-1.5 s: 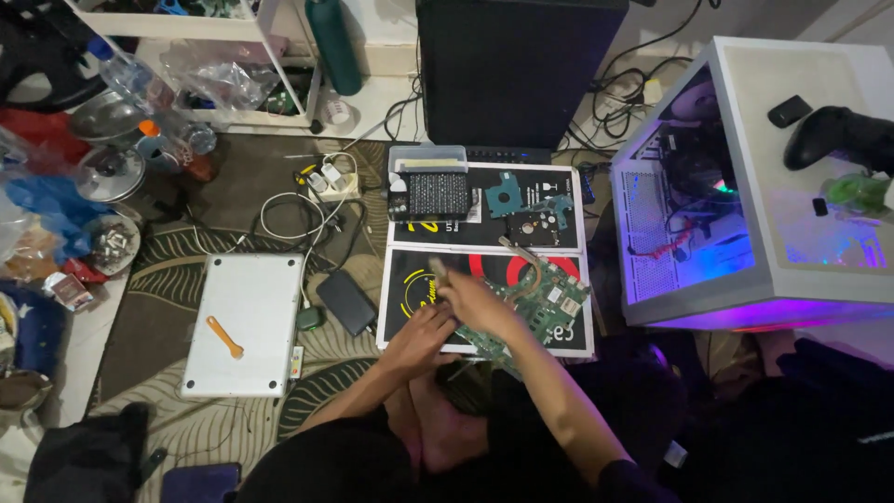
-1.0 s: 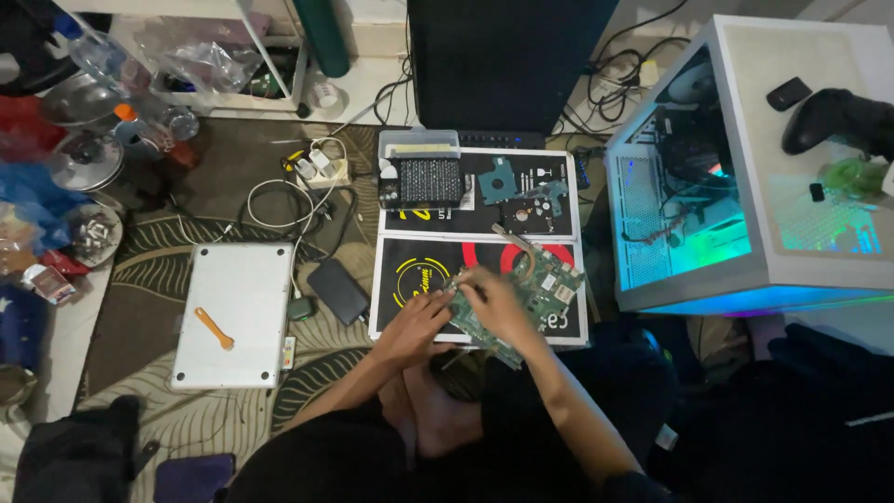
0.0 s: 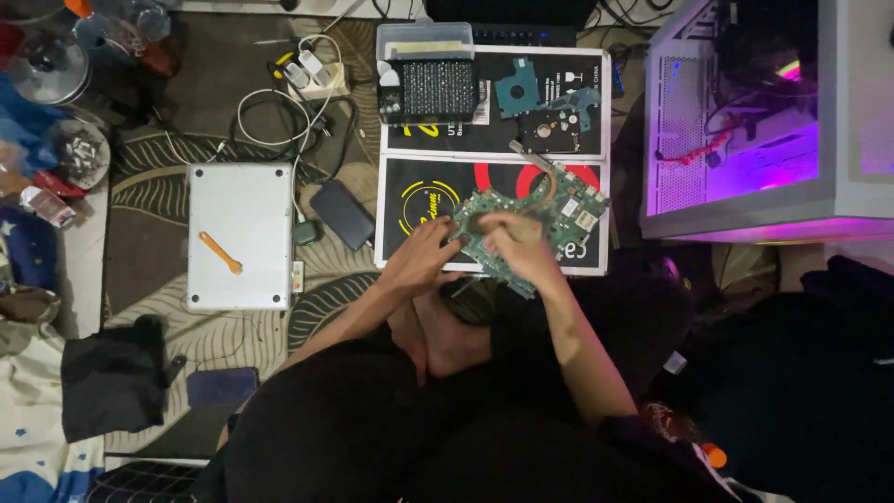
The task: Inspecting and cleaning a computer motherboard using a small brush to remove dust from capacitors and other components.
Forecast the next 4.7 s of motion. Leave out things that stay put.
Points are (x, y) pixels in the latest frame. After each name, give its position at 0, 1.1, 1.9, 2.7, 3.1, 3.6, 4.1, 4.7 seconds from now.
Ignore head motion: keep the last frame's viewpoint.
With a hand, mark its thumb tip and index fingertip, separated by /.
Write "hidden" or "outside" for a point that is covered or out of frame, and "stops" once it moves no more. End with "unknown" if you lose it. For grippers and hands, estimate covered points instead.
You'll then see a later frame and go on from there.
small wooden-handled brush: (506, 228) (505, 222) (536, 215) (581, 253) (591, 252) (586, 254) (583, 248) (585, 232)
left hand: (461, 277)/(459, 245) (462, 276)/(464, 236) (462, 275)/(464, 236) (477, 268)/(513, 250) (479, 267)/(514, 248) (476, 273)/(515, 247) (476, 274)/(514, 242) (476, 281)/(512, 242)
right hand: (494, 229)/(481, 221) (486, 208)/(473, 207) (517, 214)/(500, 220) (570, 234)/(551, 243) (584, 227)/(558, 238) (572, 234)/(553, 248) (567, 229)/(549, 245) (572, 215)/(549, 232)

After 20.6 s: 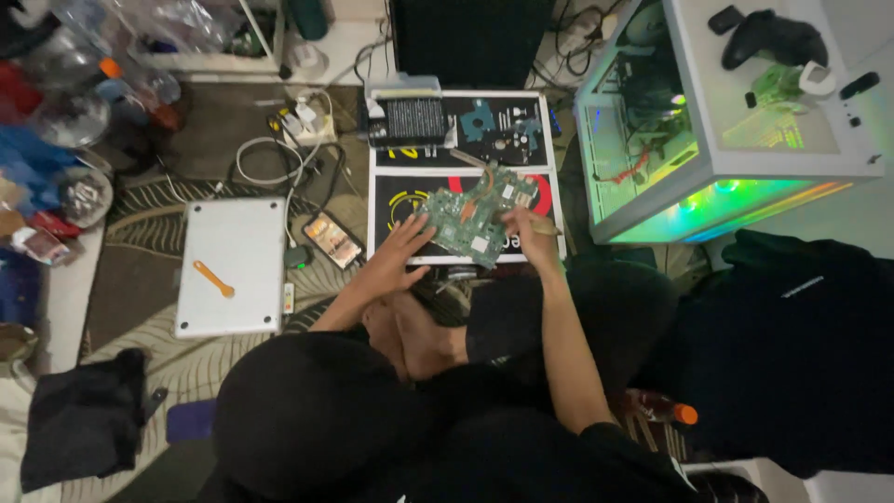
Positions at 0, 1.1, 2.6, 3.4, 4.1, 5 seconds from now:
left hand: (428, 269)/(437, 228) (420, 268)/(414, 229) (238, 315)/(238, 298) (474, 270)/(485, 224) (484, 266)/(486, 225) (484, 264)/(487, 228)

